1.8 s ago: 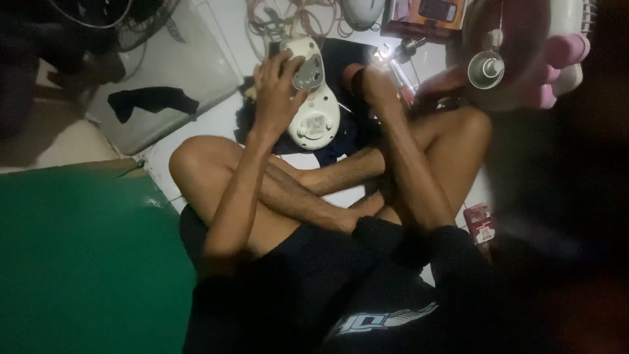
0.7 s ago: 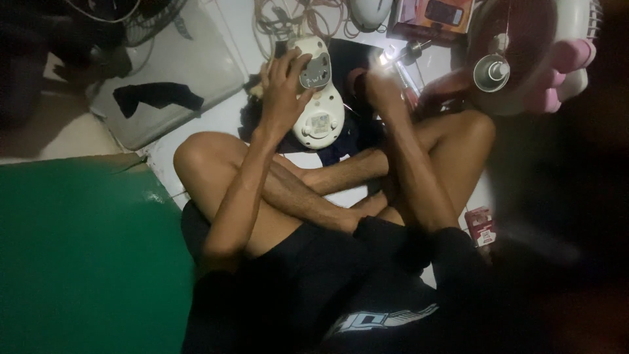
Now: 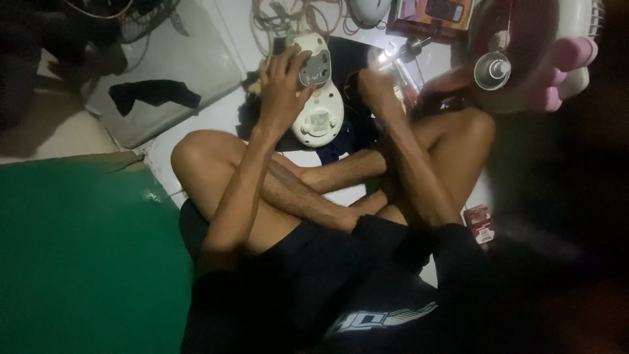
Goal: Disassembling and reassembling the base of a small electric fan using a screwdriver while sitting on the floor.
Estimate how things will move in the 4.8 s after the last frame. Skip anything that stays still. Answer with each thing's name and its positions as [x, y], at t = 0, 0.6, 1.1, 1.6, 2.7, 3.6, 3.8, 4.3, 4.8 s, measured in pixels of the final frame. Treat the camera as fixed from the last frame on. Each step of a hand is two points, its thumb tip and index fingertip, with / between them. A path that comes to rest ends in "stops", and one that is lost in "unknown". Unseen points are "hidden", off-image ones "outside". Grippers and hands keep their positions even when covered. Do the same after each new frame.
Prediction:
white plastic fan base: [316, 94] [317, 94] [322, 94] [327, 94] [326, 92] [329, 92] [327, 90] [327, 94] [316, 94]
left hand: [311, 87]/[308, 52] [313, 88]/[309, 51] [319, 87]/[313, 50] [323, 83]/[324, 48] [319, 85]/[324, 47] [322, 85]/[325, 48] [322, 78]/[315, 49] [321, 74]/[316, 70] [328, 80]/[319, 61]
right hand: [367, 77]/[365, 69] [360, 87]/[373, 56] [345, 93]/[362, 84] [339, 80]/[341, 71] [326, 76]/[326, 67] [331, 75]/[341, 79] [372, 59]/[375, 73] [385, 113]/[388, 114] [385, 99]/[386, 106]

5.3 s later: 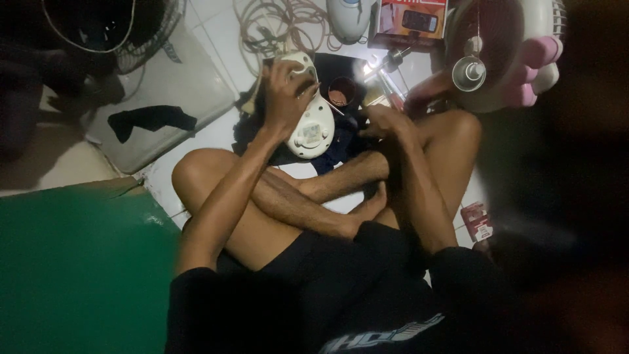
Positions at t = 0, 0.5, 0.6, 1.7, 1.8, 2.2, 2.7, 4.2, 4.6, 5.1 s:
black-handled screwdriver: [360, 118] [357, 123] [357, 126] [383, 111] [381, 111] [377, 109] [372, 111] [382, 111] [380, 120] [380, 121]
left hand: [317, 88]/[312, 83] [316, 89]/[317, 84] [323, 90]/[315, 77] [318, 90]/[315, 84] [320, 89]/[316, 84] [319, 88]/[316, 81] [318, 87]/[316, 80] [327, 92]/[331, 78] [318, 92]/[329, 76] [315, 92]/[326, 72]
right hand: [368, 135]/[364, 121] [366, 136]/[361, 124] [367, 137]/[363, 123] [400, 121]/[418, 100] [395, 122]/[413, 104] [393, 121]/[409, 103] [385, 131]/[396, 112] [367, 108]/[380, 99] [368, 123]/[382, 113] [380, 131]/[396, 101]

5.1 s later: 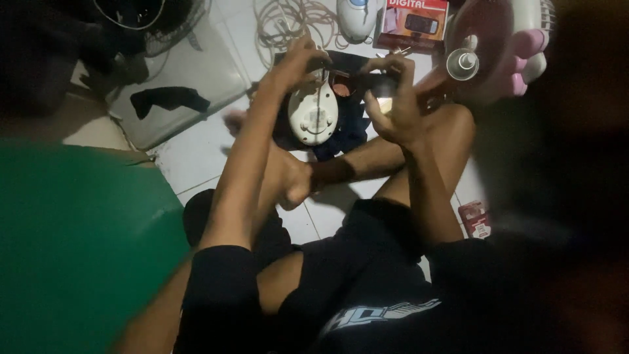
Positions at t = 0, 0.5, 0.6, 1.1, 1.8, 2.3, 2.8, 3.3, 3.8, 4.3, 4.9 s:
black-handled screwdriver: [368, 82] [366, 69] [366, 71] [365, 79] [361, 92] [365, 85] [368, 75] [364, 79] [366, 77] [372, 84] [382, 79]
left hand: [315, 79]/[326, 60] [312, 84]/[328, 61] [309, 84]/[329, 56] [321, 81]/[326, 54] [317, 91]/[333, 60] [322, 87]/[335, 62] [316, 69]/[329, 52] [173, 86]/[160, 98] [165, 89]/[160, 100] [195, 88]/[186, 92] [336, 91]/[349, 31]
right hand: [368, 94]/[381, 60] [364, 78]/[379, 54] [373, 83]/[383, 52] [362, 97]/[373, 75] [358, 124]/[364, 104] [368, 103]/[374, 91] [375, 85]/[380, 75] [372, 87]/[377, 76] [377, 82]/[380, 75] [381, 92]/[387, 90] [399, 94]/[420, 77]

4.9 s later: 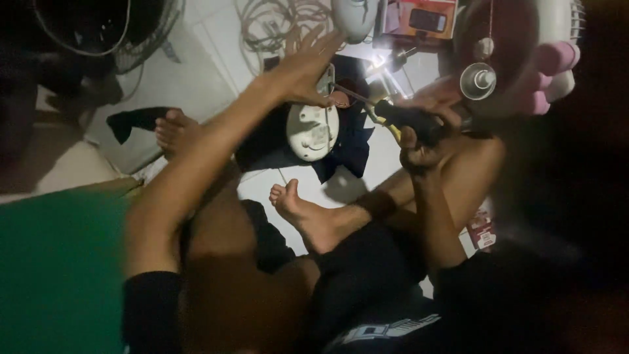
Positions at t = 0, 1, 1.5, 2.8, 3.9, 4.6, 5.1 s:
black-handled screwdriver: [385, 110] [372, 103] [373, 98] [368, 99] [367, 102] [375, 96] [370, 112]
left hand: [333, 106]/[345, 39] [316, 98]/[323, 58] [316, 98]/[322, 58] [311, 102]/[317, 55] stops
right hand: [405, 128]/[428, 110] [392, 132]/[405, 106] [386, 109]/[404, 84] [370, 114]/[387, 97] [387, 129]/[400, 78] [387, 89]/[408, 91] [400, 106]/[418, 109]

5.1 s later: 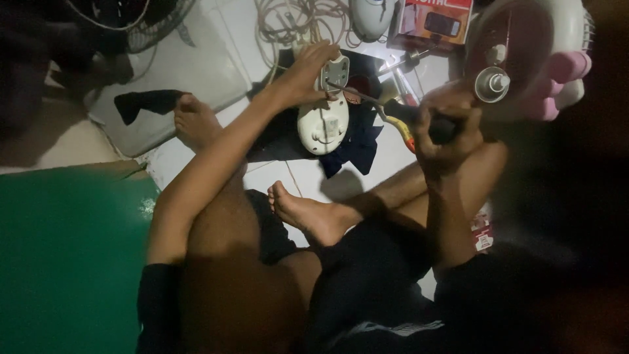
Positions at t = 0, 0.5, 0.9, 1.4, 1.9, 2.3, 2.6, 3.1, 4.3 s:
black-handled screwdriver: [393, 108] [397, 105] [395, 106] [390, 109] [390, 110] [389, 109] [384, 108] [393, 93] [389, 89]
left hand: [326, 95]/[339, 52] [325, 85]/[341, 49] [323, 84]/[340, 48] [319, 85]/[339, 51] [323, 84]/[340, 48] [324, 84]/[340, 50] [320, 84]/[340, 51] [329, 83]/[331, 72] [326, 84]/[327, 77]
right hand: [424, 105]/[443, 108] [423, 105]/[444, 107] [424, 105]/[446, 104] [420, 115]/[438, 111] [420, 115]/[438, 114] [399, 119]/[428, 112] [389, 133]/[390, 118] [415, 108]/[441, 71] [398, 103]/[436, 63]

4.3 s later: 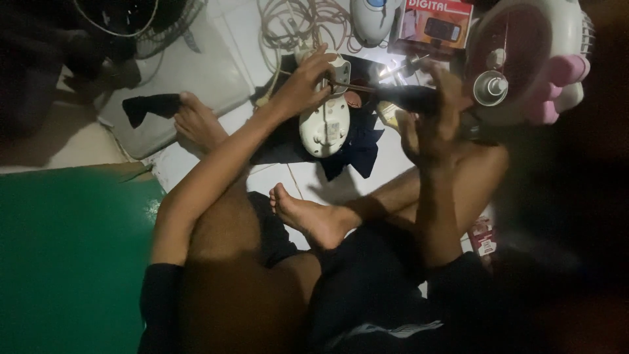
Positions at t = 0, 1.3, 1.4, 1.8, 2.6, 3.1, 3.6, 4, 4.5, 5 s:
white plastic fan base: [325, 103] [325, 104] [325, 104] [325, 103] [325, 103] [323, 103] [325, 102] [332, 96] [339, 94] [346, 96]
black-handled screwdriver: [387, 93] [384, 90] [383, 93] [388, 93] [387, 92] [383, 127] [393, 99] [391, 96] [387, 97] [381, 101]
red plastic cap: [356, 96] [356, 96] [356, 96] [356, 96] [356, 96] [354, 93] [367, 73] [368, 70] [366, 66] [357, 67]
left hand: [327, 88]/[327, 82] [325, 87]/[330, 75] [326, 88]/[329, 78] [325, 88]/[329, 75] [326, 87]/[330, 78] [332, 96]/[344, 81] [328, 92]/[340, 79] [328, 99]/[337, 78] [349, 94]/[357, 83] [342, 89]/[346, 88]
right hand: [397, 107]/[433, 68] [396, 105]/[431, 68] [391, 107]/[419, 77] [385, 97]/[418, 89] [394, 94]/[423, 76] [369, 96]/[376, 96] [383, 84]/[393, 69] [382, 82]/[391, 73] [377, 79]/[389, 73] [368, 84]/[378, 81]

